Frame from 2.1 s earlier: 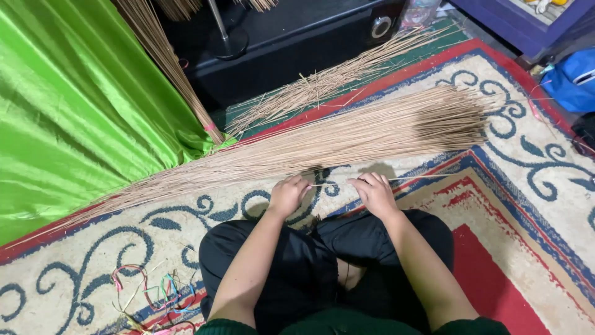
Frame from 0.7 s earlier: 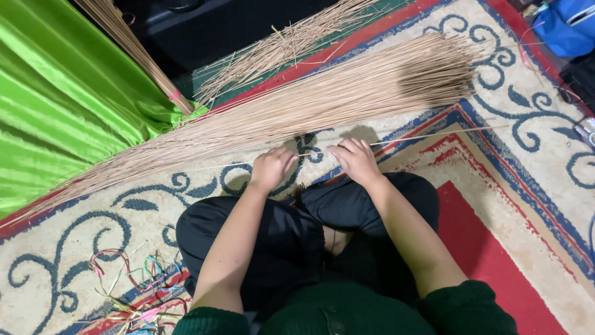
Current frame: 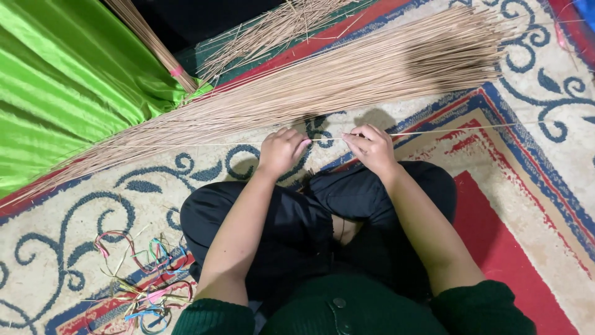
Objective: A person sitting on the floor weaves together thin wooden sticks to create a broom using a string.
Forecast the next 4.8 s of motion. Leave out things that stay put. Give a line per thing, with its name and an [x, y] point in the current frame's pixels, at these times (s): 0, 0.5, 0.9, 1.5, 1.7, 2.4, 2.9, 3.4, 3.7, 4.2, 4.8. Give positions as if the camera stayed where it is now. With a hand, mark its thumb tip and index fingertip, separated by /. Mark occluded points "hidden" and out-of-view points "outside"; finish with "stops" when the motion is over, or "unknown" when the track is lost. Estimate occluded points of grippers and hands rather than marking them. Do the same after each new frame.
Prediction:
left hand: [310, 144]/[304, 141] [316, 146]/[316, 144] [316, 148]/[314, 146] [315, 146]/[311, 145] [314, 145]/[310, 143] [315, 147]/[312, 146] [312, 147]/[308, 145] [298, 136]/[294, 135] [296, 138]/[292, 136] [291, 135]/[288, 134] [302, 142]/[297, 141]
right hand: [347, 136]/[345, 138] [331, 146]/[333, 138] [334, 138]/[332, 138] [338, 140]/[338, 130] [334, 144]/[332, 136] [330, 143]/[326, 140] [340, 136]/[341, 134] [357, 128]/[355, 125] [357, 132]/[356, 130] [364, 129]/[363, 125] [351, 137]/[348, 133]

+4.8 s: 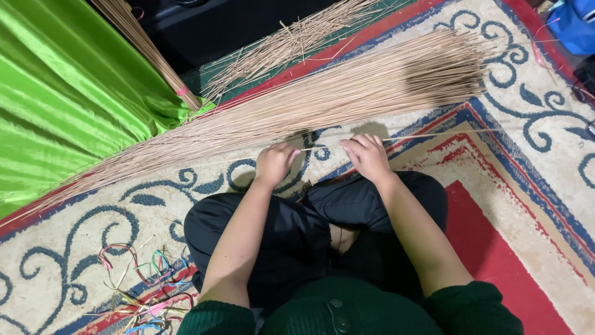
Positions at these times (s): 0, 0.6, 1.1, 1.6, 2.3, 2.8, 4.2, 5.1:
long thin wooden stick: [311, 148] [328, 148] [332, 149] [339, 141] [349, 140] [315, 139] [288, 152] [280, 167]
left hand: [299, 154]/[294, 153] [302, 155]/[297, 154] [302, 155]/[297, 155] [291, 149]/[290, 150] [286, 155]/[285, 157] [233, 144]/[232, 151] [263, 160]/[260, 161] [263, 155]/[257, 149]
right hand: [346, 148]/[342, 145] [343, 149]/[340, 147] [342, 150]/[339, 147] [354, 142]/[351, 140] [352, 144]/[350, 142] [365, 137]/[363, 135] [356, 140]/[356, 139] [347, 135]/[344, 126]

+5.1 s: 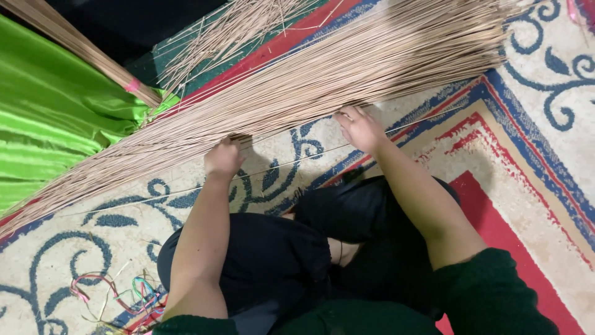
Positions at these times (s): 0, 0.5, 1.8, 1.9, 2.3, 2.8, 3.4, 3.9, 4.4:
long thin wooden stick: hidden [277, 136] [259, 163] [261, 168] [259, 157] [250, 150] [256, 161] [258, 161] [302, 155]
left hand: [244, 159]/[236, 151] [240, 152]/[236, 151] [234, 170]/[230, 169] [259, 173]/[255, 167] [235, 165]/[233, 162] [227, 160]/[224, 159] [258, 163]/[255, 161] [263, 163]/[260, 161] [264, 166]/[259, 157]
right hand: [341, 128]/[337, 117] [337, 118]/[341, 118] [351, 148]/[349, 145] [337, 156]/[336, 153] [367, 140]/[367, 136] [387, 125]/[391, 122] [351, 149]/[347, 145] [344, 152]/[340, 150] [349, 149]/[345, 143]

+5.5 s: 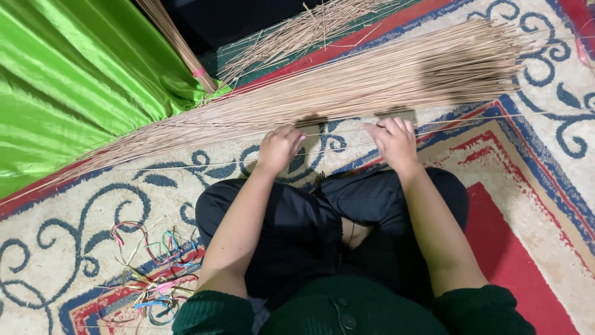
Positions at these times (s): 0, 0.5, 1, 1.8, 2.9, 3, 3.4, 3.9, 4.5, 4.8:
long thin wooden stick: [349, 130] [353, 130] [357, 120] [331, 129] [308, 150] [308, 149] [307, 154] [303, 157] stops
left hand: [303, 138]/[301, 138] [299, 136]/[297, 134] [288, 131]/[285, 130] [272, 140]/[268, 144] [267, 160]/[267, 162] [265, 160]/[266, 163] [268, 159]/[269, 161] [284, 131]/[281, 131] [287, 127]/[284, 122] [296, 123]/[289, 117]
right hand: [372, 130]/[367, 128] [373, 131]/[370, 128] [387, 126]/[383, 122] [384, 128]/[385, 126] [380, 144]/[379, 144] [379, 144]/[379, 145] [373, 144]/[375, 144] [368, 123]/[369, 121] [365, 102]/[364, 100] [364, 97]/[364, 96]

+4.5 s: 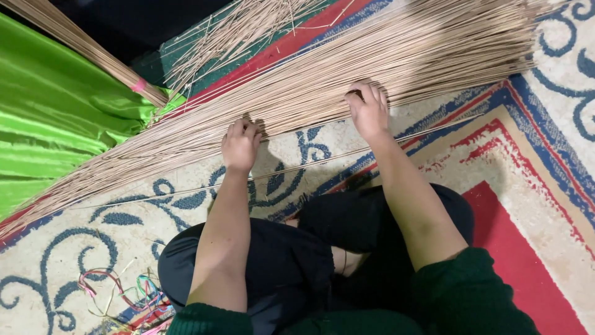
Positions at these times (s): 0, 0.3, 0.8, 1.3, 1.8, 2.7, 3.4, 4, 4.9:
long thin wooden stick: hidden [284, 120] [271, 122] [264, 173] [266, 186] [254, 171] [262, 172] stops
left hand: [260, 136]/[255, 131] [269, 134]/[259, 127] [252, 126]/[245, 127] [267, 175]/[263, 174] [267, 181]/[263, 176] [249, 177]/[247, 170] [266, 175]/[264, 172] [264, 174]/[261, 173] [263, 175]/[261, 176]
right hand: [348, 100]/[346, 98] [345, 96]/[346, 96] [367, 101]/[363, 98] [324, 169]/[314, 165] [348, 165]/[344, 164] [380, 154]/[386, 137] [377, 156]/[375, 157] [368, 164]/[372, 163] [366, 168]/[369, 165]

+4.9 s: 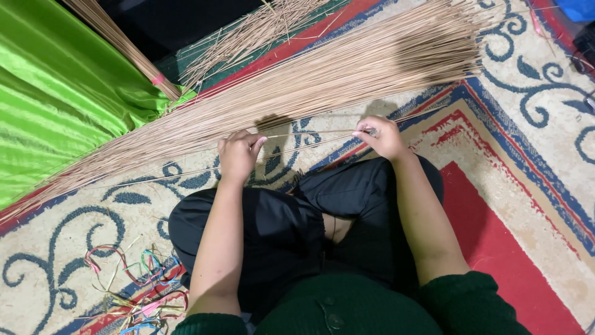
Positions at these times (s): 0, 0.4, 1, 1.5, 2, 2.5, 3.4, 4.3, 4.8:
long thin wooden stick: [264, 138] [266, 140] [266, 139] [269, 140] [269, 147] [270, 150] [266, 151] stops
left hand: [266, 141]/[263, 143] [266, 143]/[265, 144] [266, 142]/[265, 145] [276, 142]/[273, 141] [288, 147]/[286, 145] [294, 147]/[289, 148] stops
right hand: [352, 134]/[354, 130] [353, 135]/[354, 132] [356, 129]/[360, 128] [347, 129]/[344, 125] [326, 139]/[323, 134] [323, 139]/[320, 137] [323, 142]/[322, 141] [327, 137]/[324, 138] [322, 144]/[321, 143]

